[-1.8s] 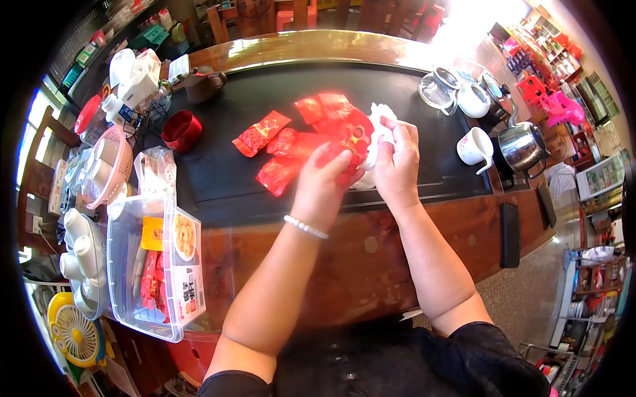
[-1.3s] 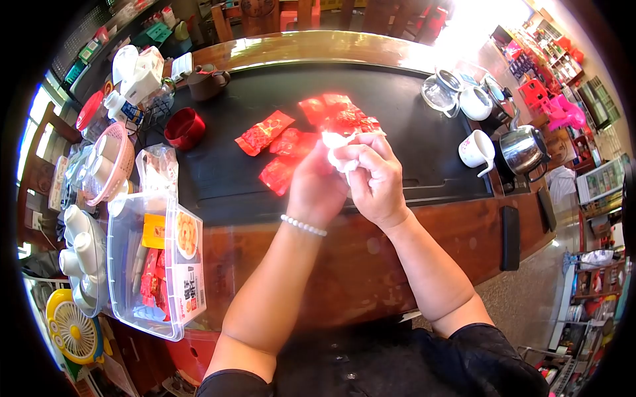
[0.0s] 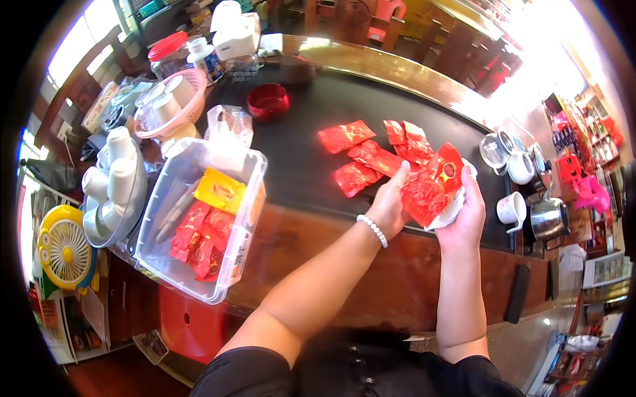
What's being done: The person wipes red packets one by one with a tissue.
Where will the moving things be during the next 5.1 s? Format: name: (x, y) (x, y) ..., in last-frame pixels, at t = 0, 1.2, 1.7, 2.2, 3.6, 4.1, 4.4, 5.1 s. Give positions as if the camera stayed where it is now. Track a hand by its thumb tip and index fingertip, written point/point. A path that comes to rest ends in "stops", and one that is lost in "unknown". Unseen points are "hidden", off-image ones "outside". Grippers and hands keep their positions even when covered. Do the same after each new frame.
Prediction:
crumpled white tissue: (452, 206) (424, 173) (448, 175) (446, 195) (420, 176) (418, 184) (415, 195) (434, 176)
red foil packet: (432, 186) (196, 226) stops
red foil packet: hidden (413, 149) (427, 160) (443, 168) (411, 175) (414, 184) (416, 190) (420, 202)
left hand: (401, 160)/(425, 168) (398, 162)/(406, 183) (399, 162)/(409, 179) (414, 169)/(419, 172) (401, 163)/(428, 164) (407, 167)/(429, 166) (402, 167)/(422, 167) (415, 170)/(434, 175)
right hand: (467, 168)/(452, 155) (414, 183)/(425, 151) (443, 169)/(446, 164) (458, 171)/(456, 167) (406, 191)/(415, 167) (404, 207)/(419, 165) (422, 213)/(411, 181) (437, 188)/(434, 167)

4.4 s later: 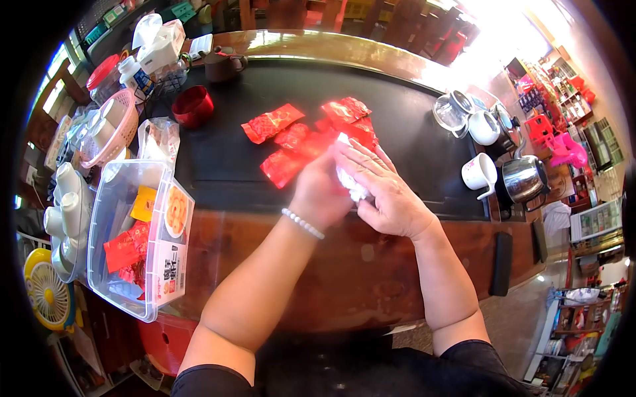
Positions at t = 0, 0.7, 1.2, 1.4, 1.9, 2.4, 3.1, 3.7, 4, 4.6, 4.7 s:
crumpled white tissue: (348, 174) (368, 148) (363, 154) (367, 163) (355, 161) (368, 168) (377, 176) (387, 160) (380, 170) (352, 176) (349, 184)
red foil packet: (351, 167) (358, 181) (349, 175) (354, 175) (350, 185) (341, 158) (350, 165) (364, 179) (354, 166) (361, 160) (361, 158)
left hand: (332, 145)/(354, 140) (346, 145)/(371, 147) (333, 143)/(362, 142) (335, 146)/(365, 146) (341, 148)/(368, 150) (322, 137)/(351, 131) (334, 140)/(354, 138) (368, 158)/(378, 159) (348, 151)/(363, 148) (341, 150)/(369, 156) (338, 151)/(365, 158)
right hand: (360, 193)/(339, 158) (374, 162)/(365, 137) (376, 166)/(366, 148) (375, 175)/(364, 170) (368, 175)/(354, 164) (376, 176)/(368, 180) (384, 172)/(376, 167) (389, 155)/(388, 152) (384, 159)/(385, 150) (357, 182)/(351, 177) (353, 193)/(344, 190)

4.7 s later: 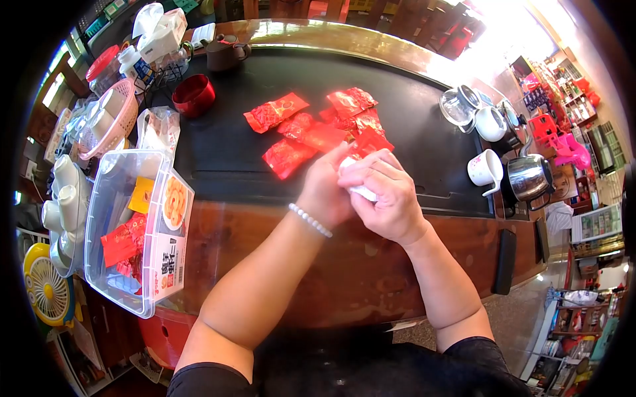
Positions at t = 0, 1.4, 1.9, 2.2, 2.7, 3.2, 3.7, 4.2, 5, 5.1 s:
crumpled white tissue: (356, 177) (385, 145) (424, 134) (373, 154) (400, 146) (398, 160) (419, 140) (400, 153) (367, 158) (378, 162)
red foil packet: (368, 150) (370, 181) (384, 172) (362, 157) (368, 156) (373, 166) (387, 174) (381, 181) (356, 172) (362, 155)
left hand: (344, 142)/(372, 149) (371, 168)/(388, 148) (371, 165)/(389, 143) (347, 148)/(362, 128) (357, 152)/(370, 126) (367, 164)/(376, 137) (382, 167)/(392, 149) (379, 165)/(390, 152) (348, 141)/(368, 136) (342, 135)/(361, 129)
right hand: (359, 186)/(350, 182) (383, 147)/(386, 134) (427, 130)/(416, 128) (377, 155)/(369, 145) (411, 133)/(403, 127) (398, 136)/(389, 139) (431, 129)/(421, 127) (392, 142)/(389, 138) (373, 164)/(362, 153) (381, 162)/(371, 155)

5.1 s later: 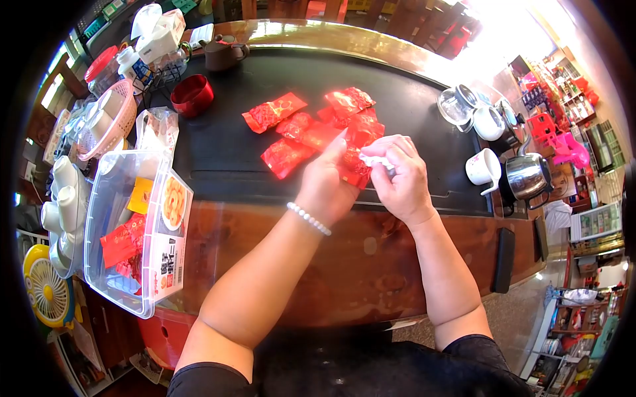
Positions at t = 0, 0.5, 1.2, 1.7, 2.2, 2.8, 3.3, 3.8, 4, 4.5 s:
crumpled white tissue: (376, 161) (389, 154) (372, 172) (393, 159) (385, 170) (394, 153) (404, 151) (403, 150) (364, 167) (364, 184)
red foil packet: (360, 155) (361, 148) (363, 147) (365, 157) (365, 160) (368, 175) (368, 173) (365, 164) (358, 161) (350, 147)
left hand: (341, 135)/(359, 128) (350, 138)/(363, 128) (344, 137)/(362, 133) (363, 149)/(365, 144) (360, 149)/(371, 153) (368, 142)/(385, 156) (361, 146)/(385, 151) (349, 144)/(377, 145) (342, 142)/(365, 146) (331, 135)/(362, 133)
right hand: (379, 161)/(369, 154) (376, 153)/(378, 148) (367, 173)/(370, 170) (382, 158)/(384, 158) (374, 166)/(377, 163) (382, 146)/(381, 143) (395, 143)/(398, 140) (394, 141)/(397, 139) (357, 169)/(356, 163) (360, 183)/(361, 182)

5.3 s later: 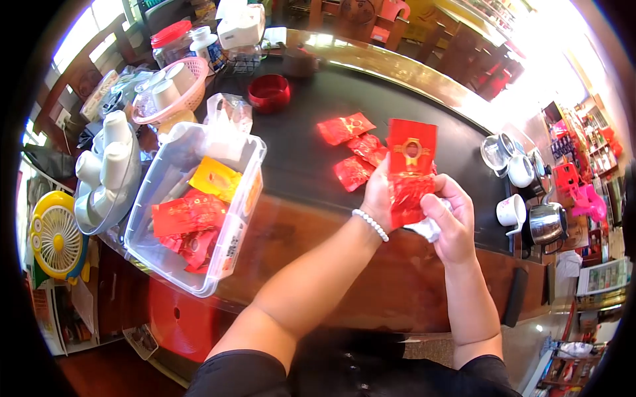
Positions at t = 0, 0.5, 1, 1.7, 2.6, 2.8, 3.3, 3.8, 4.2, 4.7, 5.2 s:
crumpled white tissue: (427, 225) (363, 177) (438, 193) (456, 196) (434, 179) (446, 171) (470, 169) (413, 193) (445, 177) (455, 199) (437, 184)
red foil packet: (411, 174) (193, 198) stops
red foil packet: hidden hidden (424, 171) (412, 168) (424, 202) (429, 197) (430, 183) (416, 164) (416, 169) (444, 183) (435, 175)
left hand: (390, 154)/(421, 152) (397, 151)/(420, 158) (391, 153)/(405, 170) (400, 157)/(422, 162) (421, 175)/(438, 179) (425, 178)/(439, 184) (416, 172)/(438, 176) (400, 160)/(428, 167) (408, 160)/(422, 157) (441, 191)/(446, 175) (434, 184)/(437, 167)
right hand: (425, 193)/(420, 188) (351, 145)/(346, 138) (424, 189)/(434, 170) (463, 172)/(458, 167) (432, 181)/(444, 160) (445, 172)/(451, 160) (467, 169)/(479, 158) (418, 203)/(412, 200) (450, 176)/(448, 172) (454, 174)/(456, 166) (437, 189)/(436, 175)

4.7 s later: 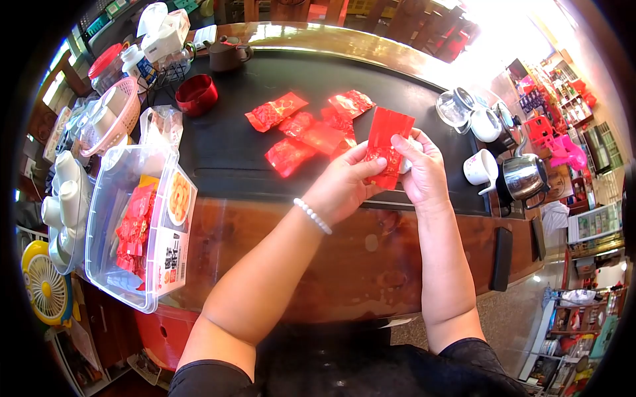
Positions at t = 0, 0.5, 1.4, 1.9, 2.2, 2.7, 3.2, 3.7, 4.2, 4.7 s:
crumpled white tissue: (404, 164) (375, 150) (383, 136) (363, 162) (403, 138) (362, 165) (360, 137) (378, 135) (383, 141) (390, 152)
red foil packet: (387, 148) (373, 141) (368, 160) (359, 133) (358, 134) (353, 130) (360, 136) (369, 150) (365, 136) (367, 139)
left hand: (383, 158)/(388, 139) (373, 152)/(376, 132) (356, 139)/(377, 129) (338, 130)/(361, 125) (340, 129)/(360, 124) (332, 126)/(354, 120) (350, 136)/(359, 139) (358, 145)/(365, 147) (353, 131)/(362, 127) (360, 137)/(364, 125)
right hand: (397, 136)/(400, 127) (377, 156)/(372, 141) (385, 143)/(384, 128) (373, 168)/(366, 167) (409, 141)/(405, 134) (378, 167)/(371, 164) (379, 154)/(368, 154) (395, 146)/(389, 141) (387, 147)/(383, 142) (389, 145)/(390, 134)

